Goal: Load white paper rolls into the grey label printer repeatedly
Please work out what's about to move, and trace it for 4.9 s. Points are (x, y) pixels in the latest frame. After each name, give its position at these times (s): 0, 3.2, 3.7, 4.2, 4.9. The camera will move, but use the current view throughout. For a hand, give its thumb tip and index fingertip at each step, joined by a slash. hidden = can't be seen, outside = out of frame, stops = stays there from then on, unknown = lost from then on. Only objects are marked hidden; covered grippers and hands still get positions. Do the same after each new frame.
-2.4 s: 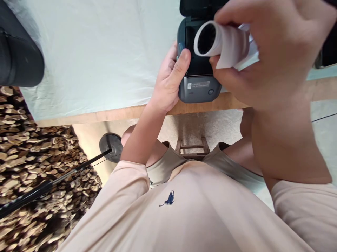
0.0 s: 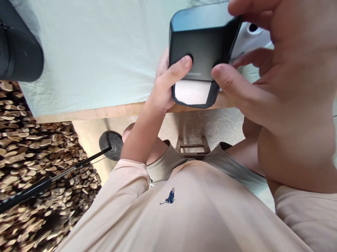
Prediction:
grey label printer: (200, 56) (206, 50) stops
white paper roll with wide core: (193, 91) hidden hidden hidden (328, 10)
left hand: (189, 55)/(206, 39) (173, 59)/(184, 52) (185, 52)/(201, 33) (171, 61)/(182, 54) (172, 61)/(182, 55)

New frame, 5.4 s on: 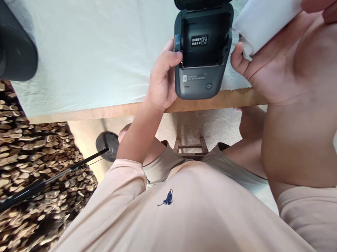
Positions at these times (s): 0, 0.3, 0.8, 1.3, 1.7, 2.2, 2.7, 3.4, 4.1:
grey label printer: (202, 52) (203, 52) (203, 53) (206, 56) (203, 61) (202, 61) (201, 60) (199, 63) (205, 61)
white paper roll with narrow core: (266, 22) (264, 22) (267, 25) (260, 21) (217, 40) (218, 37) (207, 52) (209, 41) (213, 51)
left hand: (183, 53)/(197, 37) (184, 54)/(201, 33) (183, 53)/(197, 35) (189, 58)/(205, 36) (189, 59)/(198, 18) (167, 65)/(184, 66) (178, 36)/(206, 19) (174, 34)/(200, 13) (187, 56)/(195, 18)
right hand: outside (297, 9)/outside outside (258, 49)/outside (234, 45)/(222, 28) (234, 51)/(223, 27) (216, 63)/(206, 41) (213, 67)/(209, 26) (222, 55)/(223, 38)

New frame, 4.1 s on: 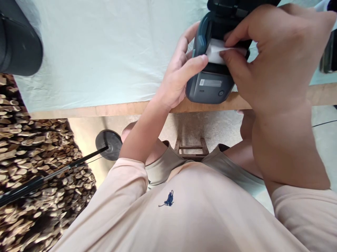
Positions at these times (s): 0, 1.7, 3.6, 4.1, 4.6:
grey label printer: (215, 62) (222, 51) (223, 53) (220, 57) (211, 42)
white paper roll with narrow core: (224, 52) (213, 81) (226, 53) (228, 60) (297, 10)
right hand: (233, 56)/(233, 39) (257, 35)/outside unknown

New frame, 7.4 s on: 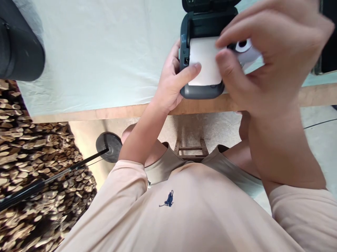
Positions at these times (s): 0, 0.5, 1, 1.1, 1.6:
grey label printer: (204, 53) (212, 52) (210, 53) (209, 57) (211, 58)
white paper roll with wide core: (204, 59) (213, 66) (204, 83) (199, 91) (203, 89)
left hand: (198, 63)/(210, 32) (202, 74)/(195, 21) (193, 61)/(196, 15) (194, 58)/(203, 27) (176, 60)/(192, 53)
right hand: (223, 70)/(219, 43) (245, 50)/outside (238, 59)/outside (222, 68)/(235, 8) (225, 65)/(239, 6)

